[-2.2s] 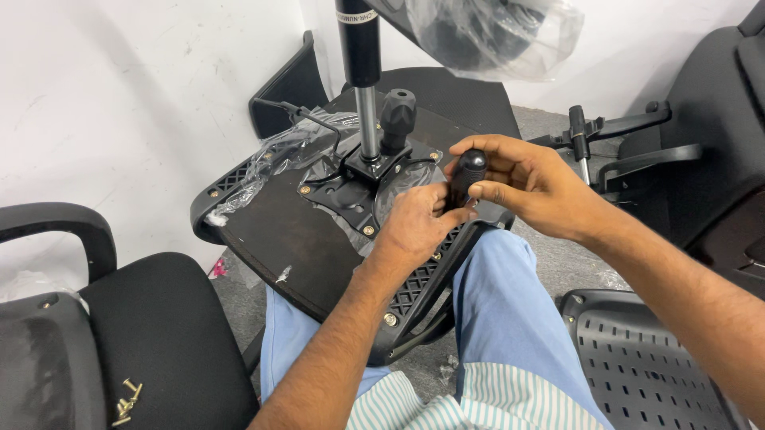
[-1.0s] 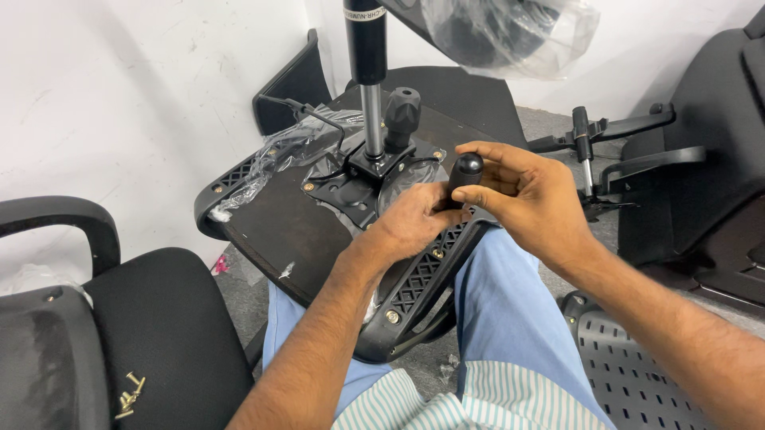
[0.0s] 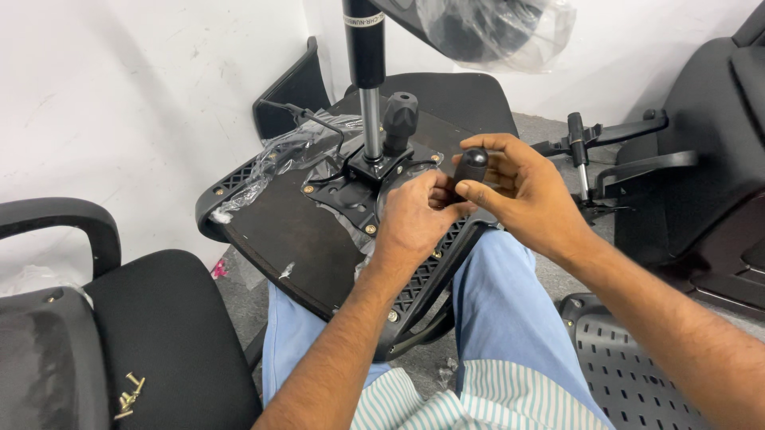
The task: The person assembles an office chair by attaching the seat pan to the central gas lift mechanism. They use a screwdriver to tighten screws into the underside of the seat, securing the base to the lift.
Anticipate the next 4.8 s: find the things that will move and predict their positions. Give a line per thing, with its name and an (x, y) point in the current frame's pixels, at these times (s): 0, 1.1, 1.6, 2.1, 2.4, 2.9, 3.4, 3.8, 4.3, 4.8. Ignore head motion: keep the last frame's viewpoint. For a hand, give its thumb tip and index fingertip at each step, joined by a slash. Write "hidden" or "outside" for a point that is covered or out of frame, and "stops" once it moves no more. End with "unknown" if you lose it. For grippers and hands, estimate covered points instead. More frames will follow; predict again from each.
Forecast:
left hand: (471, 209)/(455, 196) (470, 212)/(460, 208) (469, 212)/(459, 201) (469, 214)/(457, 203) (468, 211)/(457, 200) (466, 216)/(452, 206) (474, 212)/(454, 198) (476, 205)/(457, 194) (475, 203)/(459, 198) (478, 208)/(479, 200)
right hand: (464, 190)/(464, 148) (467, 195)/(469, 152) (472, 193)/(456, 151) (472, 190)/(454, 153) (471, 191)/(455, 152) (464, 191)/(455, 152) (470, 187)/(454, 152) (470, 177)/(458, 136) (466, 175)/(459, 137) (469, 176)/(479, 140)

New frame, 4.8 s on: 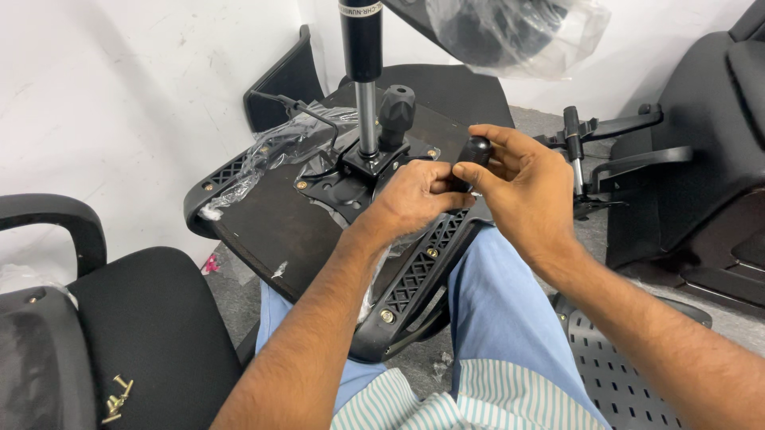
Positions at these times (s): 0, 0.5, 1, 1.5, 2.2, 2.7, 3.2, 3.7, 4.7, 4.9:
black-handled screwdriver: (469, 166) (464, 167) (433, 205) (307, 250) (188, 345) (182, 348) (187, 325) (176, 310) (171, 343) (172, 347)
small brass screw: hidden hidden hidden hidden hidden (133, 379) (120, 357) (166, 330) hidden hidden
left hand: (471, 202)/(473, 194) (470, 203)/(466, 197) (426, 230)/(426, 221) (284, 266)/(288, 257) (150, 387)/(124, 383) (132, 384)/(128, 392) (120, 365)/(118, 367) (159, 335)/(174, 328) (140, 402)/(131, 407) (140, 402)/(127, 404)
right hand: (462, 171)/(472, 133) (468, 175)/(459, 134) (420, 173)/(407, 129) (287, 275)/(290, 259) (202, 371)/(180, 340) (195, 375)/(174, 346) (194, 356)/(176, 329) (172, 338)/(174, 324) (132, 372)/(143, 366) (127, 376)/(134, 363)

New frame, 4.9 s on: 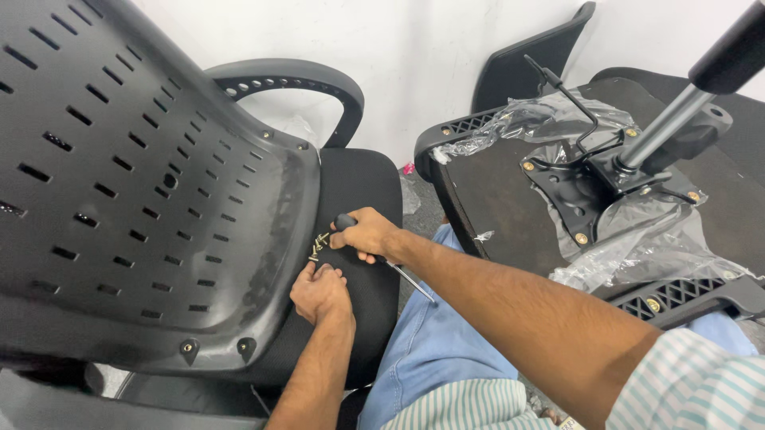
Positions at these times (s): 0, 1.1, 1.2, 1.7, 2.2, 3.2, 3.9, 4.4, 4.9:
black-handled screwdriver: (365, 240) (362, 247) (363, 246) (354, 258) (355, 254) (357, 249) (346, 247) (345, 248) (343, 237)
left hand: (328, 267)/(316, 261) (319, 269)/(329, 271) (309, 268)/(320, 269) (309, 283)/(310, 267) (317, 288)/(310, 270) (314, 268)/(319, 266) (317, 264)/(325, 263) (331, 272)/(313, 262) (329, 273)/(314, 261)
right hand: (331, 243)/(334, 235) (335, 256)/(337, 249) (337, 254)/(335, 242) (330, 268)/(321, 257) (333, 265)/(329, 252) (335, 259)/(331, 240) (337, 266)/(330, 242) (341, 268)/(324, 242) (337, 249)/(325, 226)

